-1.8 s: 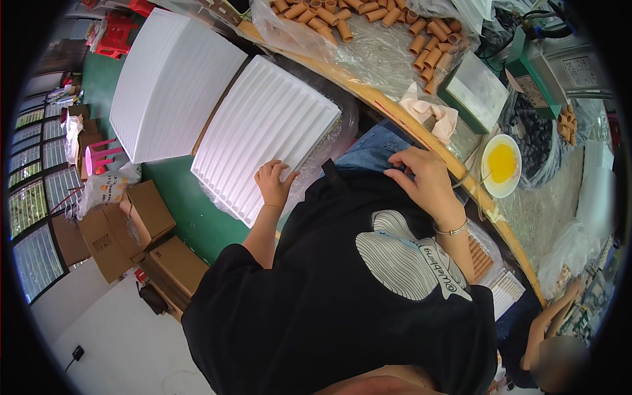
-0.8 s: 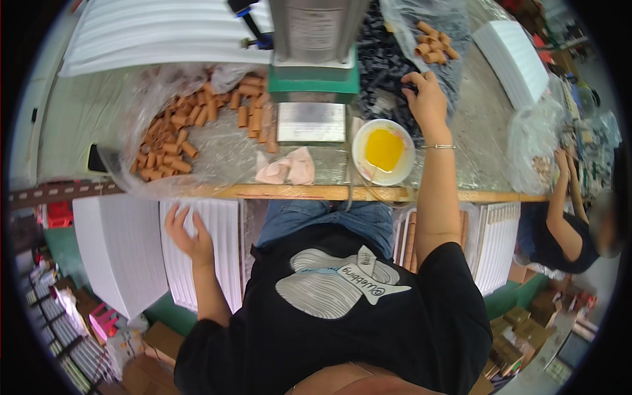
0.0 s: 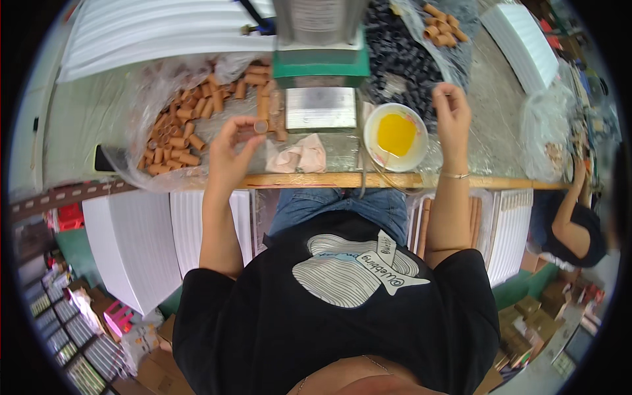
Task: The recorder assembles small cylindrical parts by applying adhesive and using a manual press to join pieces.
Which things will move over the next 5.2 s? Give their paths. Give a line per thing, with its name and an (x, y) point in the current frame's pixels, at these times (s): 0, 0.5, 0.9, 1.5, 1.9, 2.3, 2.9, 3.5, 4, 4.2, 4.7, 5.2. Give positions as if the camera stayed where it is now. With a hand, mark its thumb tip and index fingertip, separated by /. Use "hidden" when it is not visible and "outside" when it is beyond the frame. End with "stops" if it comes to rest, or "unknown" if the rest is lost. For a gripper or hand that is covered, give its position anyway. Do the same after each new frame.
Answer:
long brown tube: (260, 126) (344, 127) (354, 122) (323, 108) (320, 105) (323, 117) (318, 97) stops
black plastic connector: (447, 96) (386, 129) (370, 122) (341, 111) (341, 108) hidden hidden hidden hidden hidden hidden hidden
short brown tube: hidden hidden hidden (432, 21) (359, 106) (334, 118) (319, 91) stops
long brown tube: hidden hidden hidden hidden hidden hidden (244, 110) (260, 122) (347, 133) (351, 130) (343, 125) (334, 115)
black plastic connector: hidden hidden hidden hidden hidden hidden hidden (397, 91) (386, 125) (378, 122) (357, 124) (350, 110)
short brown tube: hidden hidden hidden hidden hidden hidden hidden hidden hidden hidden (442, 38) (381, 94)
left hand: (260, 137)/(258, 121) (337, 131)/(341, 113) (347, 122)/(349, 114) (319, 110)/(320, 106) (322, 110)/(307, 95) (318, 124)/(306, 107) (253, 118)/(245, 105) (265, 130)/(257, 117) (346, 143)/(347, 126) (352, 140)/(351, 123) (344, 136)/(342, 119) (335, 125)/(332, 109)
right hand: (431, 92)/(431, 91) (392, 133)/(393, 131) (379, 130)/(385, 127) (429, 36)/(428, 28) (352, 122)/(356, 102) (331, 127)/(332, 111) (358, 97)/(365, 85) (396, 94)/(400, 92) (390, 131)/(393, 129) (388, 129)/(395, 126) (437, 57)/(436, 46) (384, 100)/(385, 86)

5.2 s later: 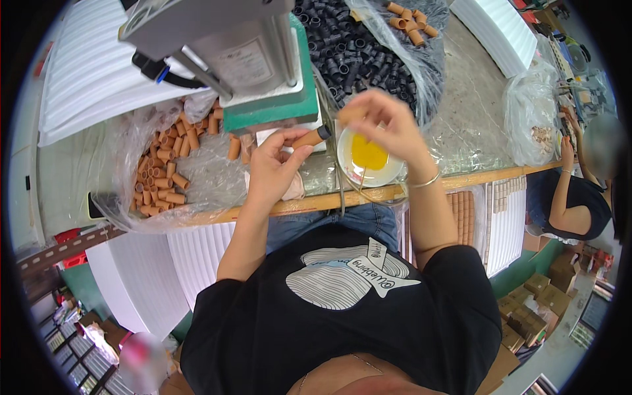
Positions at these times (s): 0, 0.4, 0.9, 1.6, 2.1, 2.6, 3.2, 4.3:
long brown tube: (288, 125) (288, 125) (248, 127) (304, 169) (227, 150) (279, 171) (299, 154) (267, 161)
short brown tube: (287, 121) (287, 121) (299, 137) (316, 159) hidden hidden hidden hidden
long brown tube: (307, 140) (304, 157) (292, 119) (290, 126) stops
short brown tube: (351, 115) (325, 156) (292, 117) stops
long brown tube: hidden hidden hidden hidden (238, 143) (303, 158) (318, 144) (290, 149)
black plastic connector: hidden hidden hidden hidden (370, 83) (365, 135) (328, 144) (308, 148)
left hand: (310, 149)/(305, 132) (311, 165)/(303, 142) (263, 132)/(254, 115) (311, 170)/(297, 152) (239, 153)/(230, 141) (303, 167)/(304, 138) (307, 141)/(315, 136) (298, 151)/(281, 138)
right hand: (356, 118)/(356, 103) (324, 165)/(320, 144) (294, 131)/(297, 110) (332, 148)/(336, 135) (370, 84)/(372, 80) (373, 142)/(372, 141) (339, 153)/(340, 146) (325, 162)/(319, 139)

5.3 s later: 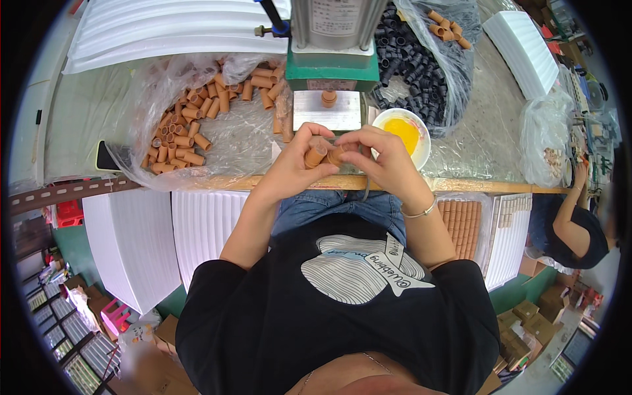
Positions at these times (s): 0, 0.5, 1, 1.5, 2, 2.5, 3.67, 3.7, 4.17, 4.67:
long brown tube: (315, 155) (243, 103) (244, 119) (242, 127) (234, 129) (319, 152) (306, 144) (307, 146) (296, 128) (273, 134)
long brown tube: (335, 156) (300, 139) (271, 126) (246, 115) (228, 118) (319, 137) (311, 129) (314, 133) (297, 113) (272, 116)
long brown tube: (329, 102) (329, 102) (329, 102) (329, 102) (329, 102) (329, 102) (329, 102) (329, 102) (329, 102) (297, 117)
short brown tube: (329, 96) (329, 96) (329, 96) (329, 96) (329, 96) (329, 96) (329, 96) (329, 96) (329, 96) (298, 122)
long brown tube: hidden hidden (255, 108) (254, 110) (253, 114) (349, 139) (331, 121) (334, 123) (352, 123) (330, 100)
black plastic connector: hidden hidden hidden (415, 100) (395, 132) (375, 135) (344, 118) (347, 122) hidden hidden
short brown tube: hidden hidden hidden hidden hidden hidden (371, 122) (366, 126) (357, 122) (330, 95)
left hand: (335, 169)/(330, 136) (261, 103)/(248, 90) (257, 114)/(245, 109) (260, 123)/(247, 111) (257, 125)/(243, 115) (344, 153)/(330, 134) (319, 136)/(313, 121) (318, 138)/(314, 123) (320, 126)/(311, 108) (301, 133)/(285, 114)
right hand: (341, 161)/(345, 141) (399, 104)/(403, 102) (393, 90)/(388, 85) (414, 99)/(416, 98) (399, 140)/(401, 137) (384, 141)/(387, 135) (360, 134)/(372, 119) (358, 137)/(370, 120) (347, 140)/(356, 126) (328, 112)/(342, 89)

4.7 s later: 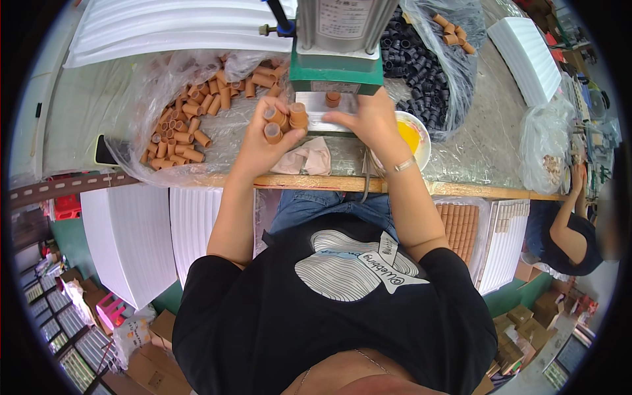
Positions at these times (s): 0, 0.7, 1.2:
long brown tube: (273, 133) (275, 218) hidden
long brown tube: (273, 116) (271, 202) hidden
long brown tube: (297, 117) (287, 201) (241, 200)
left hand: (301, 133)/(286, 113) (290, 210)/(272, 199) (249, 203)/(239, 200)
right hand: (329, 112)/(344, 88) (308, 196)/(321, 184) (348, 174)/(355, 170)

